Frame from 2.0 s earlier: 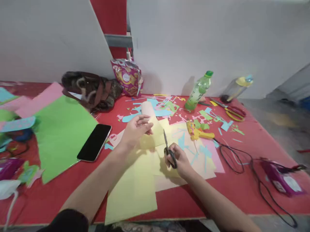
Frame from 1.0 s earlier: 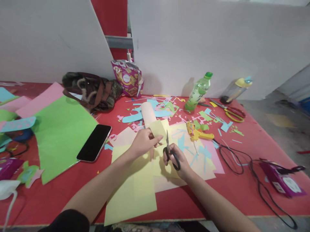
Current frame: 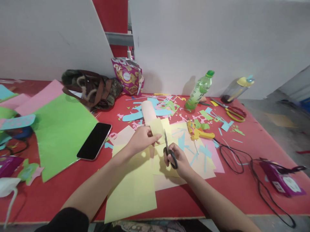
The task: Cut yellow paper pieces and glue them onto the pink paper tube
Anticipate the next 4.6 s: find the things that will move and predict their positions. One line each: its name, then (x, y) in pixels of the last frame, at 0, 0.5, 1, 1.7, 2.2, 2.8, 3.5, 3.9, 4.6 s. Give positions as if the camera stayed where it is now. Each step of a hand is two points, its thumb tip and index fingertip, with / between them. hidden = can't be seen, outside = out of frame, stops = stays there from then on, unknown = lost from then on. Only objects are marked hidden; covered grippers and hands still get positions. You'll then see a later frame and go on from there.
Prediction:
small yellow paper sheet: (157, 130) (157, 130) (156, 131) (159, 133) (159, 134) (157, 133) (159, 136) stops

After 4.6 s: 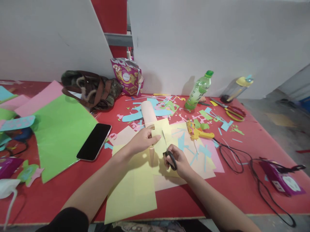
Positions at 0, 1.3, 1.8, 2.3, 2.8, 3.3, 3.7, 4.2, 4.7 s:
black-handled scissors: (168, 152) (170, 149) (180, 142) (175, 143) (177, 142) (177, 142) (178, 142) (175, 142) (179, 142)
left hand: (162, 136)/(161, 143) (164, 135)/(162, 139) (167, 143)/(162, 141) (161, 144)/(161, 142) (163, 143)/(162, 144) (160, 141)/(159, 139) (165, 147)/(163, 147) (151, 137)/(154, 131) (159, 135)/(158, 136)
right hand: (168, 155)/(171, 155) (173, 152)/(173, 150) (172, 146)/(182, 142) (170, 148)/(178, 143) (172, 144)/(181, 142) (174, 142)/(180, 142) (172, 146)/(181, 140) (171, 146)/(179, 142) (174, 143)/(183, 140)

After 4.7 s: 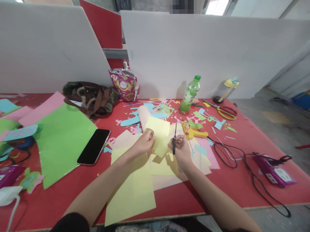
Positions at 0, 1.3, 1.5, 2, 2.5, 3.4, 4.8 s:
black-handled scissors: (174, 141) (171, 141) (171, 141) (176, 140) (179, 139) (177, 140) (182, 140)
small yellow paper sheet: (158, 134) (162, 139) (162, 138) (161, 134) (167, 131) (161, 134) (168, 132)
thin yellow paper strip: hidden hidden hidden hidden (151, 140) (145, 145) hidden
left hand: (156, 136)/(155, 137) (165, 144)/(159, 146) (166, 144)/(159, 146) (162, 140)/(157, 143) (163, 141)/(158, 139) (162, 146)/(167, 139) (162, 145)/(161, 141)

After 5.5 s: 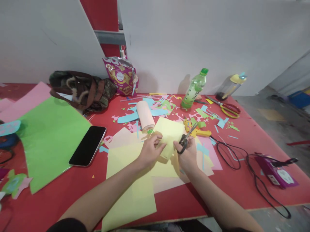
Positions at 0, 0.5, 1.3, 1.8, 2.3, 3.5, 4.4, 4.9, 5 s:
black-handled scissors: (185, 140) (186, 139) (166, 150) (166, 150) (166, 150) (167, 149) (167, 148) (170, 147) (171, 147)
small yellow paper sheet: (168, 135) (166, 137) (142, 114) (143, 116) (144, 115) (150, 117) (150, 119) (154, 123) (155, 123)
left hand: (168, 143)/(165, 141) (169, 148)/(173, 144) (151, 129)/(152, 120) (153, 130)/(154, 121) (153, 130)/(155, 121) (156, 134)/(158, 125) (157, 134)/(158, 125) (160, 139)/(163, 129) (161, 140)/(163, 129)
right hand: (175, 141)/(186, 142) (176, 140)/(186, 140) (165, 152)/(168, 150) (167, 150)/(169, 150) (166, 150)/(169, 150) (167, 148)/(169, 148) (164, 150)/(171, 147) (169, 147)/(172, 145) (169, 146)/(172, 145)

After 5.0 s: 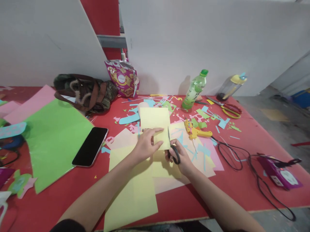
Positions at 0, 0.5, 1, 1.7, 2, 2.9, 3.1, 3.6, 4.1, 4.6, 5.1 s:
black-handled scissors: (171, 148) (171, 148) (171, 149) (169, 149) (166, 151) (164, 154) (164, 154) (164, 155) (163, 157) (164, 159) (163, 160)
small yellow paper sheet: (155, 124) (155, 124) (157, 123) (157, 125) (154, 126) (154, 128) (155, 130) (157, 133) (157, 134) (156, 139) (157, 142)
left hand: (162, 140)/(164, 130) (161, 140)/(163, 129) (161, 142)/(164, 131) (156, 143)/(162, 133) (149, 143)/(158, 134) (138, 144)/(155, 138) (139, 145)/(156, 139) (139, 147)/(156, 143) (138, 149)/(154, 144) (134, 153)/(153, 151) (133, 155)/(152, 154)
right hand: (170, 147)/(173, 146) (169, 148)/(173, 147) (170, 148)/(173, 148) (169, 149)/(172, 150) (165, 153)/(171, 153) (164, 157)/(168, 156) (165, 158)/(169, 156) (163, 159)/(168, 157) (162, 159)/(169, 157) (165, 163)/(168, 159) (162, 165)/(170, 160)

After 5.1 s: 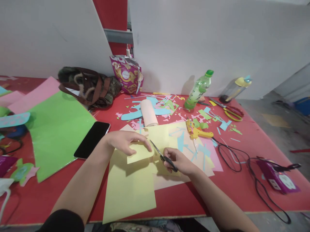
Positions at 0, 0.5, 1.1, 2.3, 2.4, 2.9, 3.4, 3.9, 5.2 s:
black-handled scissors: (163, 157) (163, 158) (164, 157) (178, 141) (178, 142) (179, 141) (172, 145) (176, 144) (167, 148)
small yellow paper sheet: (158, 140) (158, 141) (165, 146) hidden hidden hidden hidden hidden hidden
small rounded yellow paper piece: (140, 153) (140, 154) (139, 155) (162, 148) (162, 148) (164, 146) (161, 151) (164, 144) (153, 128)
left hand: (134, 150)/(153, 151) (134, 150)/(152, 153) (134, 151)/(151, 156) (158, 147)/(167, 147) (158, 146)/(166, 145) (161, 142)/(163, 143) (163, 149)/(164, 147) (163, 140)/(164, 138) (148, 131)/(154, 127)
right hand: (163, 162)/(170, 158) (162, 163)/(169, 159) (163, 162)/(170, 157) (171, 145)/(181, 141) (170, 146)/(179, 142) (172, 144)/(181, 141) (166, 150)/(175, 145) (170, 146)/(180, 143) (169, 151)/(169, 150)

